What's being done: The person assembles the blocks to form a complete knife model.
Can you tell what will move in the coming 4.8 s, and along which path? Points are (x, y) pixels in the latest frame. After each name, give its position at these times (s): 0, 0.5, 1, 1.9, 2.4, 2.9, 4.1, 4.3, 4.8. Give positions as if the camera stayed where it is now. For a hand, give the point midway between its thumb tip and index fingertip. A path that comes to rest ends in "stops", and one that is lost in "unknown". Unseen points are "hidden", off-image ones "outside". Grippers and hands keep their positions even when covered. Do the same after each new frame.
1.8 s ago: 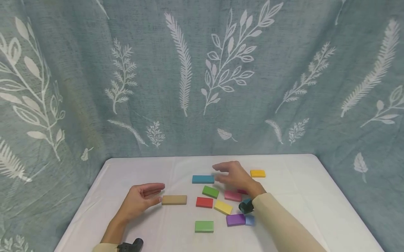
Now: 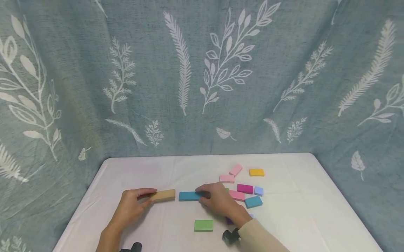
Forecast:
long tan wooden block: (163, 196) (172, 197) stops
green block: (226, 191) (228, 191) (230, 192) (230, 192) (230, 192) (230, 192) (217, 196) stops
red block: (211, 200) (211, 200) (211, 200) (211, 200) (211, 200) (211, 200) (218, 207) stops
left hand: (149, 195) (159, 196) stops
right hand: (190, 193) (196, 193) (196, 193) (194, 194) (200, 190) (221, 189) (212, 193) (211, 194) (210, 196)

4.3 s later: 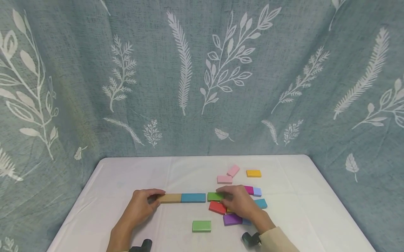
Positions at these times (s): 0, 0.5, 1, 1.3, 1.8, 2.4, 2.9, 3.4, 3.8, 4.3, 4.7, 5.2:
bright pink block: (243, 196) (243, 196) (243, 196) (243, 196) (243, 196) (241, 196) (233, 195) (230, 197) stops
right hand: (210, 195) (208, 196) (207, 196) (208, 195) (231, 192) (236, 194) (227, 192) (224, 195) (222, 195) (227, 190) (237, 183) (237, 184)

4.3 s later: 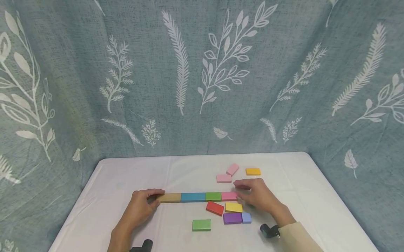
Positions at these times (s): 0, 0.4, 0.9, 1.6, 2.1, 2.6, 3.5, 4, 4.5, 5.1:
magenta block: (244, 186) (244, 186) (243, 185) (246, 194) stops
purple block: (232, 218) (232, 218) (232, 218) (232, 218) (232, 218) (232, 218) (232, 218) (232, 218) (232, 222) (233, 227)
right hand: (226, 188) (237, 181) (236, 183) (239, 192) (238, 193) (237, 192) (210, 205) (209, 205) (205, 207) (211, 207)

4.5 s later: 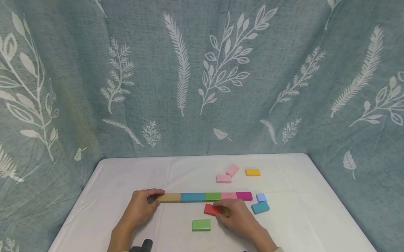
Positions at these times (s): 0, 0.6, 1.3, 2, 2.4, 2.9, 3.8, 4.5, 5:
green block: (201, 225) (201, 225) (201, 225) (201, 225) (201, 225) (201, 225) (201, 225) (197, 208) (198, 206)
yellow block: (227, 211) (233, 212) hidden hidden (238, 211) stops
right hand: (205, 207) (211, 208) (206, 205) (206, 204) (220, 203) (221, 212) (198, 221) (193, 205) (193, 202)

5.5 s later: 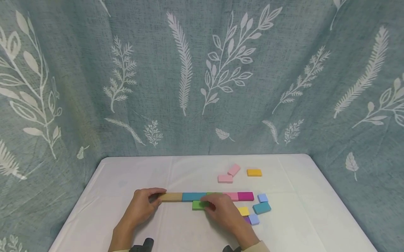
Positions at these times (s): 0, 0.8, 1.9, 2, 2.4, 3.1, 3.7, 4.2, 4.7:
short teal block: (262, 208) hidden (267, 212) (266, 213) (266, 213) (240, 207) (204, 212) (200, 213) (200, 213)
right hand: (194, 202) (232, 196) (261, 205) (260, 205) (259, 207) (234, 203) (199, 208) (193, 209) (193, 209)

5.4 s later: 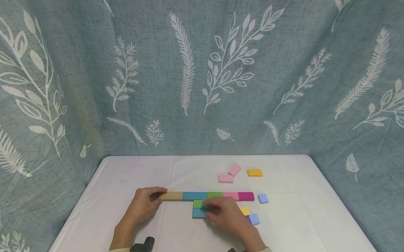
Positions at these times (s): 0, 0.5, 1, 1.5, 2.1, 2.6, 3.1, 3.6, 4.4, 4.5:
yellow block: (244, 211) (244, 211) (241, 211) (252, 208) (252, 205) (232, 209) (220, 212) stops
right hand: (195, 206) (222, 201) (235, 206) (246, 203) (246, 201) (227, 205) (215, 208) (213, 210) stops

